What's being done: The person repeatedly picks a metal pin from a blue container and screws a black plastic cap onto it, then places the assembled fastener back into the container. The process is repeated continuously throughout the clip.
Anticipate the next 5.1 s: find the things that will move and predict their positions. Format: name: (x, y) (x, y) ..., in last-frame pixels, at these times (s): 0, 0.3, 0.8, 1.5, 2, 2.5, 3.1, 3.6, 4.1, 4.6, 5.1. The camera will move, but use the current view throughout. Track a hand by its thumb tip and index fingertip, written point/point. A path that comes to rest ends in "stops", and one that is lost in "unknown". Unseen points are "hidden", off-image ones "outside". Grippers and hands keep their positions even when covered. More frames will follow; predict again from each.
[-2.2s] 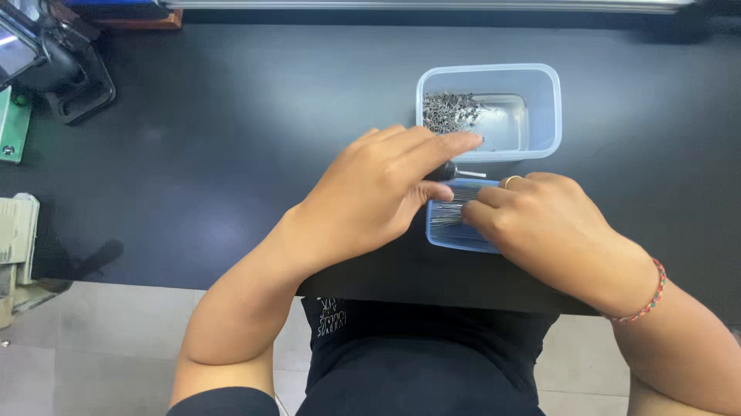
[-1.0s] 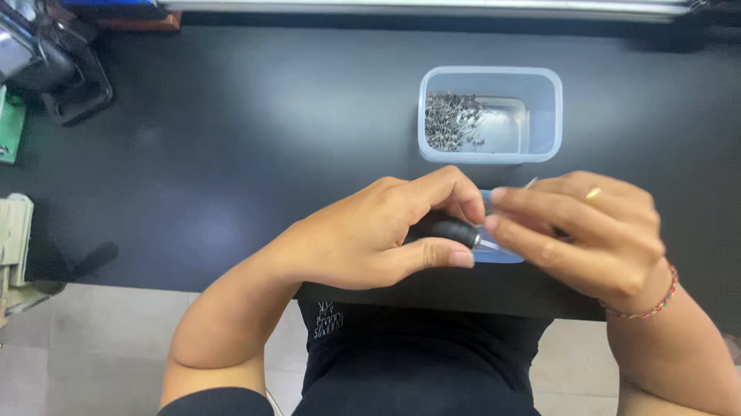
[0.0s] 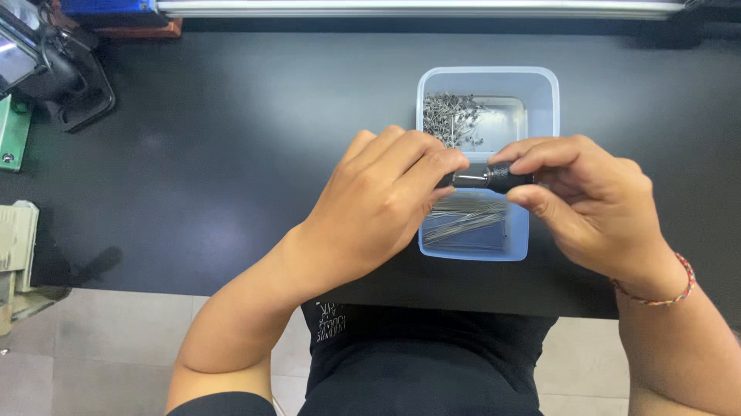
black-handled tool with metal shaft: (446, 179) (448, 183) (451, 192) (467, 195) (464, 194) (464, 195) (460, 183) (413, 129) (436, 223) (450, 215) (446, 184)
black oval cap: (509, 177) (488, 182) (505, 190) (506, 195) (505, 193) (506, 193) (511, 186) hidden hidden hidden (518, 195)
thin metal pin: hidden hidden hidden hidden hidden hidden hidden hidden hidden (505, 172) (482, 179)
left hand: (443, 182)/(457, 169) (444, 185)/(462, 166) (466, 192)/(461, 175) (441, 175)/(497, 158) (454, 172)/(493, 133) (446, 168)/(497, 137) (459, 173)/(498, 125) (408, 140)/(430, 94) (450, 245)/(466, 220) (464, 236)/(473, 214) (440, 186)/(455, 175)
right hand: (516, 197)/(520, 170) (510, 187)/(500, 179) (501, 211)/(502, 168) (529, 164)/(514, 241) (528, 168)/(523, 253) (529, 168)/(532, 253) (489, 204)/(510, 166) (499, 231)/(495, 240) (504, 226)/(493, 231) (492, 200)/(476, 205) (501, 215)/(514, 200)

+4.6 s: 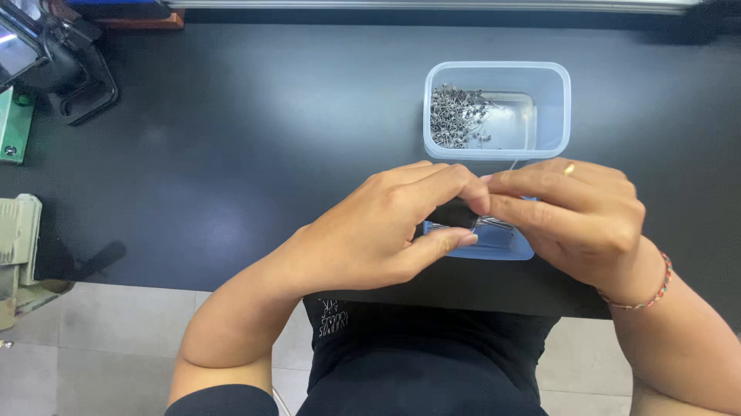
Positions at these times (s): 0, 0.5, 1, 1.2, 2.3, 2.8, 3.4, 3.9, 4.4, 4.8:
black-handled tool with metal shaft: (454, 215) (450, 182) (452, 185) (456, 192) (444, 184) (440, 181) (440, 179) (437, 144) (428, 149) (438, 165)
black oval cap: hidden (523, 194) (494, 184) (496, 189) (512, 193) (509, 191) (505, 189) (543, 172) hidden hidden
thin metal pin: (511, 171) (487, 178) (465, 184) (469, 191) (479, 222) (478, 212) hidden hidden hidden hidden
left hand: (468, 236)/(477, 214) (444, 184)/(460, 173) (449, 187)/(466, 169) (439, 187)/(464, 177) (445, 170)/(496, 173) (433, 173)/(495, 171) (445, 182)/(483, 171) (445, 164)/(484, 94) (429, 161)/(451, 109) (441, 176)/(466, 129)
right hand: (497, 199)/(481, 205) (506, 214)/(519, 199) (514, 191)/(511, 181) (518, 208)/(493, 202) (538, 153)/(523, 245) (539, 149)/(520, 239) (531, 174)/(511, 148) (511, 179)/(546, 166) (512, 216)/(508, 237) (476, 216)/(500, 231)

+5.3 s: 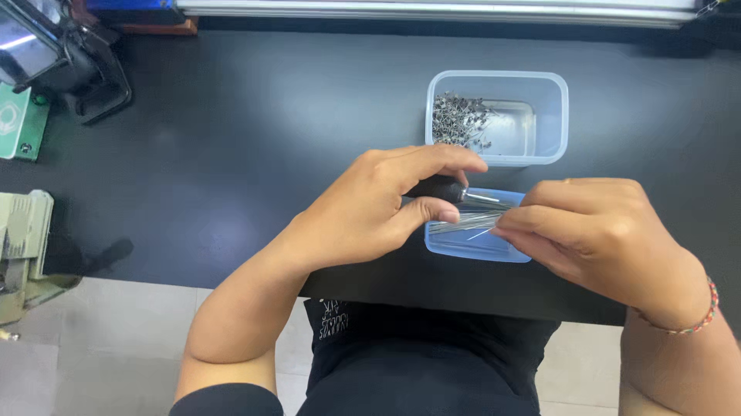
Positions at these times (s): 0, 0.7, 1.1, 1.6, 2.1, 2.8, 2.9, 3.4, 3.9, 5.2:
black-handled tool with metal shaft: (439, 190) (454, 221) (463, 212) (459, 192) (451, 189) (472, 196) (442, 187) (441, 188) (442, 182) (433, 153)
black oval cap: hidden hidden hidden (492, 191) (501, 192) (511, 198) (512, 200) (510, 199) (504, 195) hidden
thin metal pin: (482, 233) (530, 173) (488, 182) (467, 191) (471, 190) (475, 224) (476, 228) (475, 218) hidden hidden
left hand: (451, 209)/(482, 169) (468, 248)/(479, 221) (470, 223)/(488, 202) (449, 187)/(464, 175) (445, 196)/(458, 170) (434, 175)/(503, 149) (447, 181)/(497, 180) (445, 177)/(495, 179) (443, 180)/(489, 177) (433, 162)/(455, 125)
right hand: (499, 226)/(508, 228) (512, 189)/(502, 210) (498, 191)/(506, 171) (492, 214)/(501, 189) (506, 213)/(497, 171) (541, 167)/(527, 246) (534, 157)/(525, 245) (532, 156)/(512, 245) (528, 162)/(509, 239) (501, 213)/(508, 236)

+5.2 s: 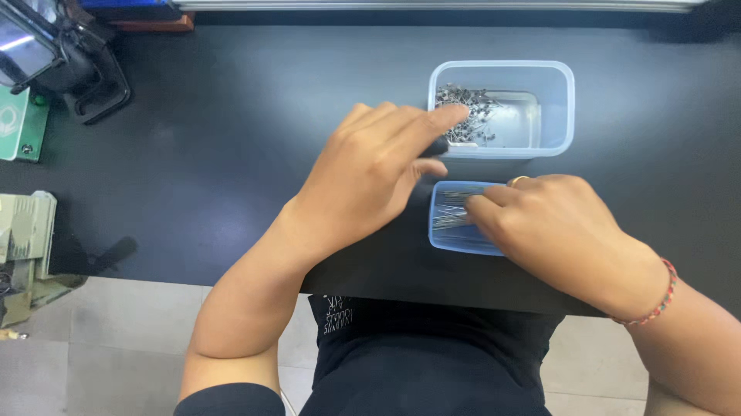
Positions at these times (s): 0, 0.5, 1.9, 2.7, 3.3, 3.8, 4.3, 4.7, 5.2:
black-handled tool with metal shaft: (437, 147) (438, 175) (458, 185) (441, 181) (438, 175) (439, 177) (442, 182) (469, 187) (426, 115)
black oval cap: hidden hidden (494, 185) (513, 185) (508, 182) (509, 185) (516, 191) (513, 189) hidden
thin metal pin: hidden hidden (468, 184) (481, 224) (479, 210) (480, 203) (482, 201) (487, 189) hidden
left hand: (436, 156)/(459, 118) (415, 183)/(473, 156) (450, 186)/(469, 171) (444, 171)/(493, 168) (434, 167)/(488, 162) (427, 170)/(490, 167) (444, 168)/(495, 172) (442, 164)/(503, 142) (393, 113)/(430, 90)
right hand: (506, 208)/(513, 231) (507, 220)/(516, 225) (501, 203)/(508, 176) (536, 149)/(535, 240) (528, 141)/(504, 231) (531, 144)/(506, 236) (538, 145)/(530, 240) (496, 209)/(511, 168) (484, 205)/(492, 206)

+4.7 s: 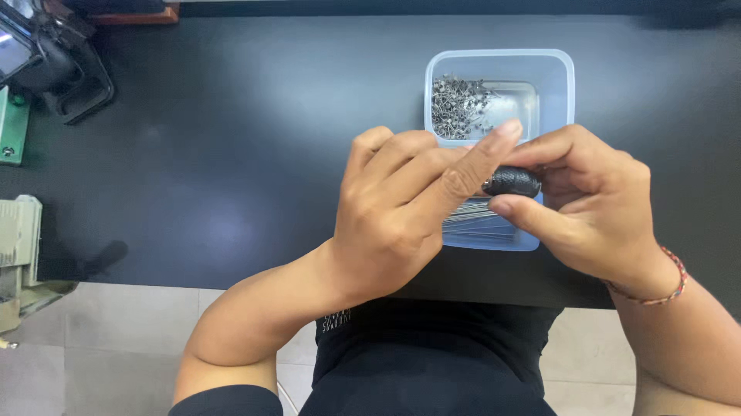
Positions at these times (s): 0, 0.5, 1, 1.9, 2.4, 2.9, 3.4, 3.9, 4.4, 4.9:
black-handled tool with metal shaft: (469, 183) (422, 107) (442, 184) (462, 195) (455, 173) (462, 181) (449, 172) stops
black oval cap: (513, 183) hidden hidden (572, 189) (519, 172) (502, 177) (512, 180) (516, 181) stops
thin metal pin: hidden hidden hidden (482, 162) (479, 170) (475, 178) (487, 216) (494, 199) stops
left hand: (439, 159)/(503, 134) (387, 106)/(425, 81) (453, 206)/(481, 167) (469, 215)/(485, 183) (445, 175)/(464, 160) (457, 186)/(476, 163) (454, 162)/(490, 155) (449, 161)/(491, 160) (441, 159)/(493, 161) (435, 164)/(505, 159)
right hand: (496, 203)/(510, 161) (484, 200)/(492, 200) (506, 209)/(504, 209) (508, 177)/(529, 136) (521, 189)/(529, 164) (532, 193)/(500, 185) (545, 168)/(512, 164) (550, 151)/(500, 171) (548, 149)/(513, 218) (547, 144)/(515, 228)

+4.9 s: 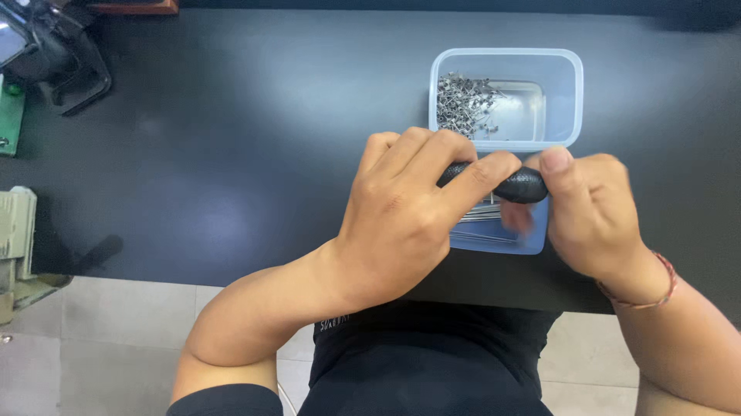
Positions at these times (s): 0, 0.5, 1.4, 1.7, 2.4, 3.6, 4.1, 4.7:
black-handled tool with metal shaft: (454, 174) (460, 172) (439, 141) (444, 165) (467, 214) (463, 183) (452, 181) (447, 179)
black oval cap: (521, 185) (530, 179) hidden hidden hidden (505, 181) (524, 186) (517, 186)
thin metal pin: (492, 199) (489, 173) hidden hidden hidden hidden hidden hidden
thin metal pin: hidden hidden hidden hidden (543, 160) (475, 179) (484, 225) (486, 209)
left hand: (436, 165)/(508, 162) (472, 200)/(507, 86) (429, 145)/(467, 100) (435, 179)/(484, 133) (479, 242)/(496, 214) (461, 179)/(475, 168) (457, 172)/(505, 168) (428, 170)/(497, 164)
right hand: (551, 147)/(517, 232) (500, 188)/(520, 165) (513, 210)/(517, 229) (503, 205)/(512, 203) (508, 201)/(512, 201) (525, 195)/(526, 163) (547, 151)/(525, 236) (545, 145)/(522, 236)

